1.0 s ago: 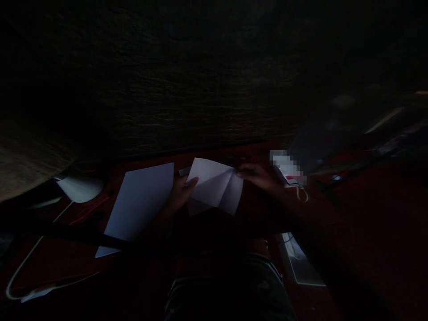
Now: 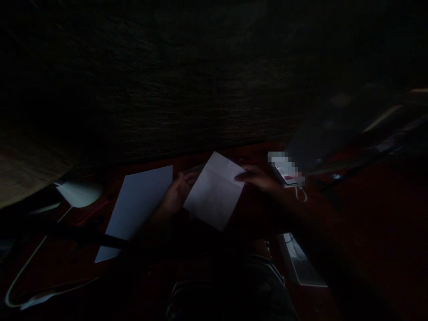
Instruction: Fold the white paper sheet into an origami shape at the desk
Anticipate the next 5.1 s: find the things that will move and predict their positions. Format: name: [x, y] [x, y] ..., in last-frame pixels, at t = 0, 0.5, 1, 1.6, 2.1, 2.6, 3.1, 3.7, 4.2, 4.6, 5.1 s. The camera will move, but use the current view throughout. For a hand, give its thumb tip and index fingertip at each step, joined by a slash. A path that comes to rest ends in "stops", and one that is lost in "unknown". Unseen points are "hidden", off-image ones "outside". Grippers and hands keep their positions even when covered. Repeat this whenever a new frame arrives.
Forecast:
creased white paper sheet: [215, 191] [223, 203] [223, 197] [222, 194] [221, 196] [222, 194] [208, 193] [205, 187] [205, 188] [203, 185] [201, 184]
red-handled knife: [241, 161] [241, 161] [241, 161] [241, 161] [241, 161] [241, 161] [238, 160] [236, 158] [229, 171] [227, 169] [225, 169]
left hand: [187, 172]/[200, 175] [207, 184]/[205, 185] [205, 188]/[210, 173] [218, 203]/[217, 182] [215, 198]/[212, 181] [219, 191]/[223, 177] [200, 183]/[211, 177] [193, 176]/[200, 172] [194, 180]/[204, 174] [215, 196]/[215, 178] [215, 198]/[215, 180]
right hand: [236, 180]/[234, 175] [232, 183]/[231, 178] [235, 177]/[226, 177] [216, 202]/[211, 180] [220, 194]/[221, 175] [223, 176]/[219, 169] [240, 163]/[239, 157] [243, 162]/[237, 161] [235, 173]/[230, 173] [234, 172]/[228, 172] [229, 172]/[226, 174]

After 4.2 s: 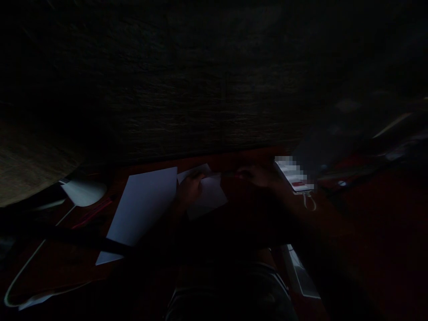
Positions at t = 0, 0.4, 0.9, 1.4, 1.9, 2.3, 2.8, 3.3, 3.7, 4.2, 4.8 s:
red-handled knife: [235, 175] [233, 172] [230, 173] [243, 169] [243, 167] [242, 166] [242, 166] [241, 169] [232, 177] stops
left hand: [198, 183]/[208, 177] [219, 200]/[219, 181] [219, 202]/[219, 183] [218, 201]/[218, 184] [204, 184]/[203, 173] [199, 180]/[202, 176] [205, 186]/[205, 179] [196, 178]/[202, 176] [198, 179]/[206, 178] [215, 200]/[218, 184] [215, 200]/[219, 184]
right hand: [240, 177]/[235, 177] [239, 176]/[233, 176] [234, 176]/[230, 177] [243, 170]/[238, 171] [243, 169]/[238, 169] [243, 169]/[238, 169] [243, 167]/[238, 167] [242, 170]/[239, 170] [236, 177]/[232, 178] stops

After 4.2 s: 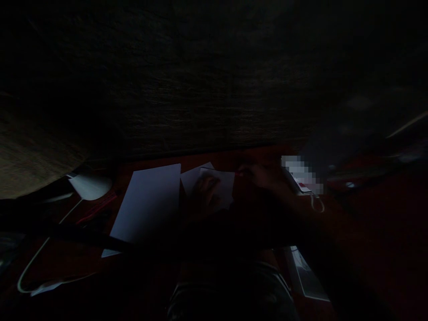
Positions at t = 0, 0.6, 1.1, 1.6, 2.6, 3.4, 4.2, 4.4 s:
red-handled knife: [237, 173] [236, 173] [233, 170] [243, 167] [241, 166] [243, 168] [246, 167] [239, 172]
left hand: [218, 198]/[221, 182] [218, 198]/[223, 182] [218, 198]/[222, 182] [218, 196]/[222, 181] [204, 177]/[208, 178] [209, 183]/[209, 181] [196, 169]/[200, 169] [198, 171]/[205, 169]
right hand: [241, 174]/[236, 175] [239, 176]/[235, 176] [235, 176]/[230, 175] [239, 169]/[238, 169] [241, 167]/[239, 167] [249, 169]/[247, 170] [249, 168]/[246, 169] [242, 171]/[239, 172]

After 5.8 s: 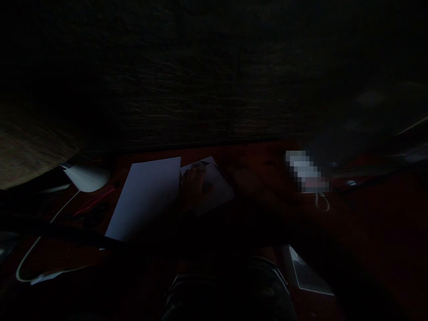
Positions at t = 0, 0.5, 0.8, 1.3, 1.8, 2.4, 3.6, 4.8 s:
creased white paper sheet: [215, 188] [216, 189] [216, 190] [214, 190] [213, 191] [214, 189] [213, 187] [210, 165]
red-handled knife: [231, 170] [242, 165] [243, 164] [246, 163] hidden hidden [251, 157] [259, 159]
narrow white paper strip: hidden hidden hidden [210, 170] [217, 168] [247, 154] stops
left hand: [213, 186]/[207, 172] [211, 184]/[205, 175] [208, 181]/[207, 172] [203, 177]/[205, 165] [203, 168]/[196, 167] [208, 177]/[209, 173] [206, 180]/[201, 170] [201, 165]/[199, 167]
right hand: [231, 179]/[227, 170] [240, 167]/[242, 164] [241, 166]/[243, 164] [242, 168]/[242, 164] [224, 172]/[224, 174] [255, 155]/[256, 151] [245, 159]/[247, 157] [229, 175]/[228, 169]

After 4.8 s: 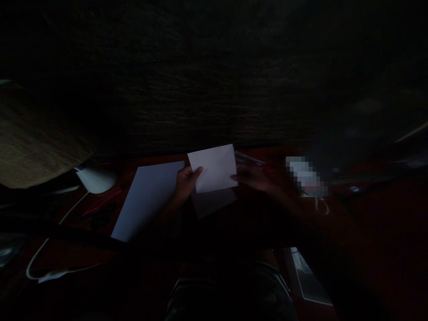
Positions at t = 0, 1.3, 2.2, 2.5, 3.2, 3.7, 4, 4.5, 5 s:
creased white paper sheet: [213, 169] [221, 166] [216, 175] [216, 171] [221, 177] [227, 177] [224, 179] [225, 180] [224, 184]
left hand: [204, 168]/[202, 170] [207, 172]/[205, 165] [202, 165]/[195, 176] [200, 166]/[192, 176] [216, 179]/[212, 181] [221, 186]/[218, 173] [225, 189]/[220, 174] [225, 191]/[220, 175] [224, 185]/[219, 179]
right hand: [231, 179]/[230, 173] [232, 173]/[229, 160] [229, 171]/[231, 172] [228, 172]/[230, 172] [226, 178]/[226, 175] [224, 174]/[236, 180] [220, 177]/[225, 178] [225, 173]/[225, 177] [223, 175]/[225, 182]

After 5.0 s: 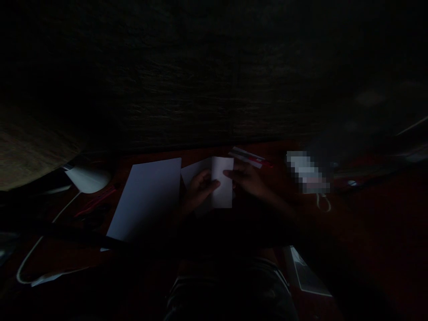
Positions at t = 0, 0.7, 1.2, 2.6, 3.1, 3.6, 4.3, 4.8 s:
creased white paper sheet: [222, 182] [220, 187] [221, 189] [221, 210] [220, 203] [219, 195] [219, 194] [220, 209]
left hand: [223, 183]/[218, 176] [215, 175]/[214, 184] [214, 175]/[212, 186] [225, 192]/[209, 199] [224, 186]/[210, 195] [219, 180]/[208, 191] [219, 179]/[211, 189] unknown
right hand: [221, 173]/[224, 179] [219, 175]/[224, 184] [221, 173]/[227, 183] [224, 179]/[221, 183] [220, 178]/[227, 183] [222, 177]/[229, 183] [223, 178]/[229, 181] [218, 188]/[221, 187]

